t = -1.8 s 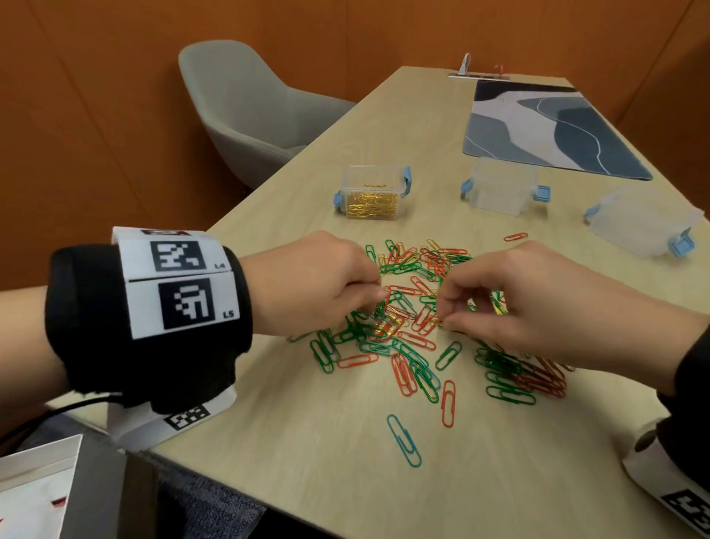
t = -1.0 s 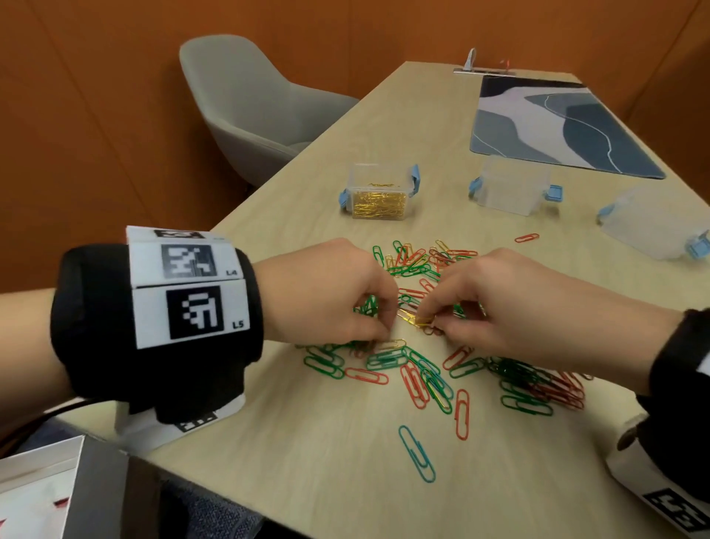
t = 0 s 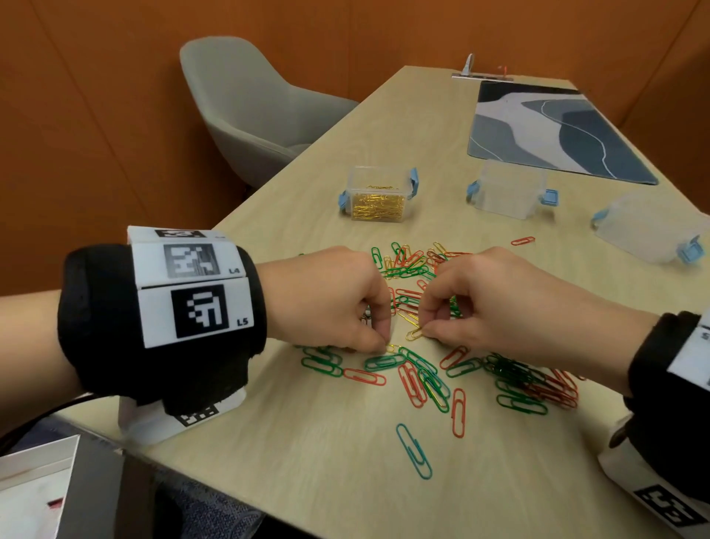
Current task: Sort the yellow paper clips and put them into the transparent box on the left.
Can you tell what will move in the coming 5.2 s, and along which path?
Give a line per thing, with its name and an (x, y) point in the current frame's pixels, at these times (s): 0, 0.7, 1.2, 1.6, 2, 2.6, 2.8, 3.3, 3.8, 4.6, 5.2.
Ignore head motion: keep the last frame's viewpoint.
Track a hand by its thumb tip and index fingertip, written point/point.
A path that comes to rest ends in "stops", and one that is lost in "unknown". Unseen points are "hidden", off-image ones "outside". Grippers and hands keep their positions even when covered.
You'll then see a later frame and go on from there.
bunch of yellow paper clips: hidden hidden (390, 291) hidden hidden hidden hidden hidden (422, 309) (372, 173) hidden
pile of mixed coloured paper clips: (416, 332) (416, 332) (416, 332) (416, 332) (437, 333) (452, 336) (446, 333) (434, 330) (452, 347) (425, 311) (449, 323)
left hand: (396, 346)/(391, 344) (406, 286)/(367, 309) (378, 286)/(399, 319) (448, 352)/(421, 357) (421, 371)/(415, 365) (449, 396)/(454, 388) (428, 394)/(426, 388) (415, 257)/(397, 266) (447, 252)/(473, 307) (389, 113)/(405, 143) (433, 295)/(434, 293)
right hand: (419, 326)/(419, 329) (408, 335)/(403, 323) (416, 355)/(426, 355) (439, 319)/(430, 319) (459, 315)/(456, 328) (463, 313)/(448, 313) (452, 319)/(438, 317) (459, 293)/(459, 305) (452, 265)/(430, 259) (462, 323)/(464, 292) (497, 307)/(486, 314)

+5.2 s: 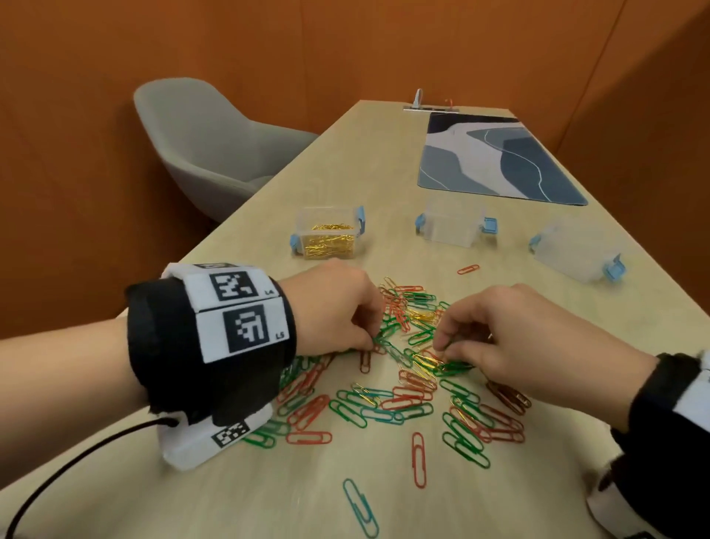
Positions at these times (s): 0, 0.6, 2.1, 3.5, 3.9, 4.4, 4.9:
pile of mixed coloured paper clips: (394, 365) (397, 373) (392, 373) (380, 369) stops
left hand: (381, 335)/(383, 332) (399, 345)/(410, 339) (382, 344)/(391, 339) (370, 357)/(363, 356) (385, 383)/(376, 377) (393, 323)/(422, 336) (449, 340)/(411, 349)
right hand: (440, 343)/(430, 351) (420, 362)/(429, 363) (410, 372)/(412, 366) (408, 381)/(418, 390) (425, 345)/(409, 347) (404, 345)/(391, 337) (463, 387)/(484, 384)

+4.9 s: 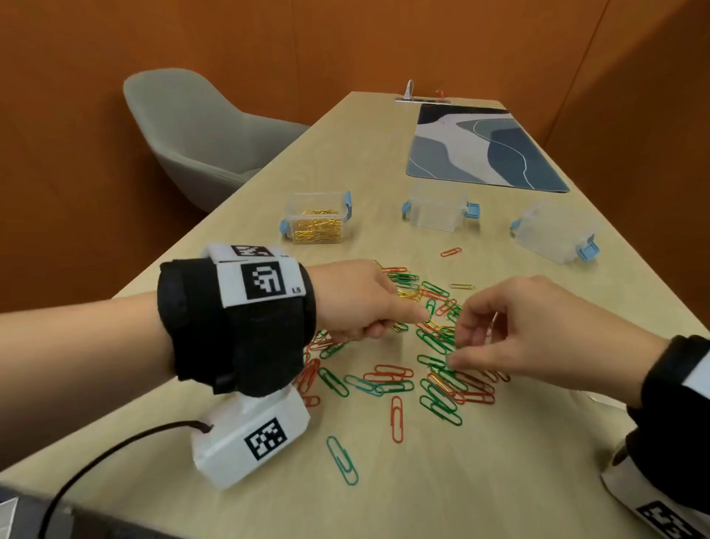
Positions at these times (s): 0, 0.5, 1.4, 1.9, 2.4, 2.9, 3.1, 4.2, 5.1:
pile of mixed coloured paper clips: (388, 347) (395, 351) (389, 342) (385, 342) (435, 357) (399, 347) (394, 349) (402, 347) (405, 348)
left hand: (427, 312)/(391, 319) (412, 338)/(402, 329) (405, 281)/(374, 294) (387, 304)/(396, 318) (453, 361)/(449, 357) (419, 286)/(394, 301) (412, 282)/(396, 290) (425, 258)/(407, 273) (444, 263)/(428, 291)
right hand: (440, 354)/(459, 352) (427, 379)/(439, 369) (416, 370)/(429, 365) (448, 315)/(437, 323) (487, 332)/(491, 337) (459, 350)/(460, 333) (447, 353)/(426, 353) (454, 313)/(444, 291) (462, 312)/(464, 307)

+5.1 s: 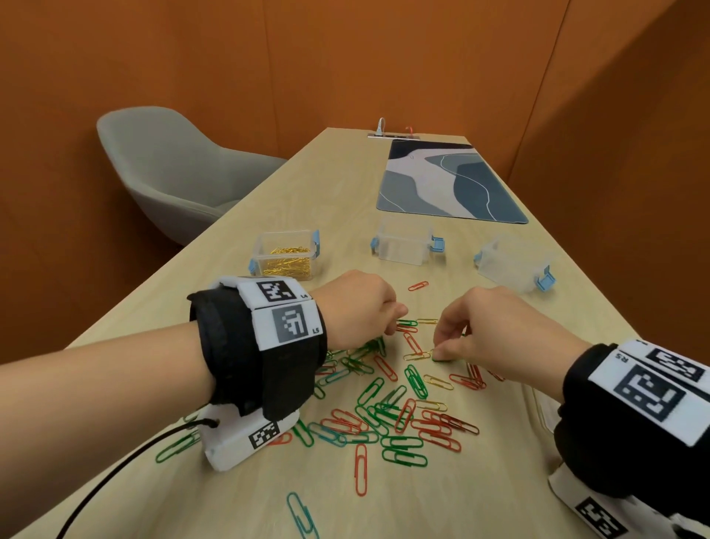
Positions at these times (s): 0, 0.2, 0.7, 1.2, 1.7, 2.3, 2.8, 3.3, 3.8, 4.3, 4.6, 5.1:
bunch of yellow paper clips: hidden hidden hidden hidden hidden hidden (387, 326) (373, 335) (349, 342) (327, 348) (304, 298) (280, 243)
pile of mixed coloured paper clips: (366, 389) (366, 389) (366, 389) (366, 389) (366, 389) (366, 389) (366, 389) (366, 389) (360, 405) (338, 397) (338, 397) (299, 370)
left hand: (407, 301)/(394, 328) (402, 305)/(416, 321) (415, 309)/(412, 327) (422, 346)/(414, 341) (416, 308)/(397, 317) (448, 376)/(441, 362) (408, 315)/(400, 322) (397, 315)/(406, 324) (422, 369)/(416, 375) (366, 311)/(366, 356) (357, 301)/(333, 311) (281, 180)/(297, 214)
right hand: (427, 349)/(429, 344) (437, 350)/(437, 352) (449, 318)/(444, 312) (441, 347)/(446, 353) (425, 323)/(415, 311) (436, 329)/(437, 334) (427, 292)/(419, 296) (372, 316)/(376, 316) (421, 400)/(419, 395) (399, 353)/(398, 355) (380, 307)/(373, 305) (346, 336)/(337, 315)

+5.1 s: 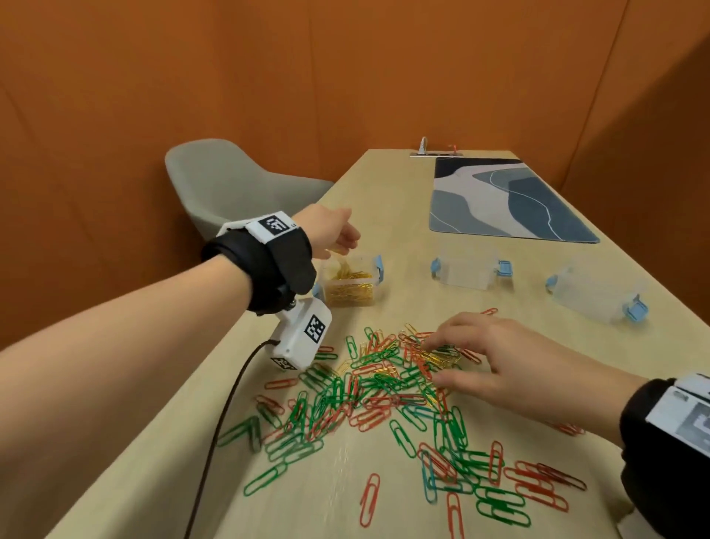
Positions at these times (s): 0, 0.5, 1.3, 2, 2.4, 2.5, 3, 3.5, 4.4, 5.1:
pile of mixed coloured paper clips: (383, 406) (407, 415) (405, 415) (403, 416) (403, 416) (403, 416) (403, 416) (403, 416) (403, 416) (406, 422)
left hand: (347, 207)/(362, 240) (410, 383)/(418, 360) (421, 376)/(425, 371) (386, 334)/(399, 339) (408, 345)/(410, 345) (413, 344)/(412, 346) (407, 363)/(405, 357) (410, 307)/(419, 310) (407, 342)/(402, 343) (438, 384)/(427, 382)
right hand: (425, 369)/(410, 344) (451, 378)/(446, 371) (455, 379)/(458, 390) (469, 344)/(459, 355) (485, 356)/(470, 363) (472, 364)/(466, 367) (468, 373)/(468, 385) (456, 375)/(442, 376) (458, 376)/(450, 370) (453, 389)/(451, 393)

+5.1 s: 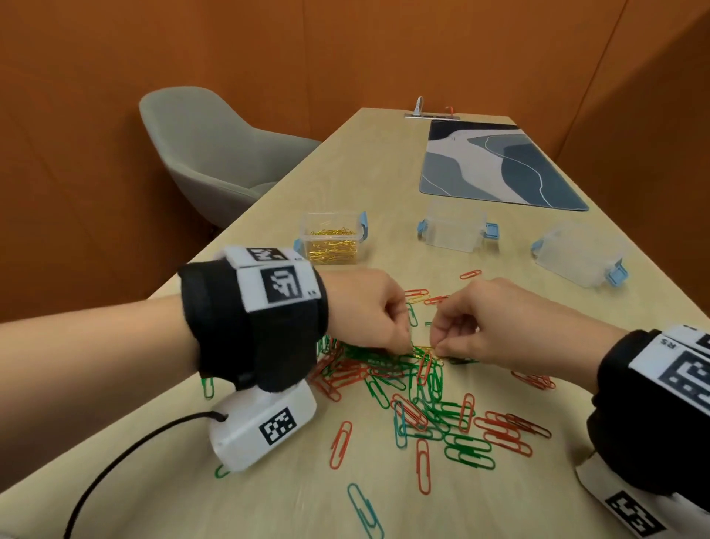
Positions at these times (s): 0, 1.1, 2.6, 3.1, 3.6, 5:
bunch of yellow paper clips: hidden (367, 305) hidden (392, 326) hidden (415, 313)
pile of mixed coloured paper clips: (383, 376) (380, 380) (386, 393) stops
left hand: (416, 339)/(405, 337) (416, 307)/(401, 305) (399, 374)/(382, 376) (397, 313)/(422, 315) (413, 347)/(412, 340) (410, 298)/(440, 306)
right hand: (431, 344)/(428, 349) (421, 355)/(416, 348) (424, 358)/(428, 364) (401, 325)/(401, 319) (445, 349)/(444, 345) (423, 294)/(423, 296)

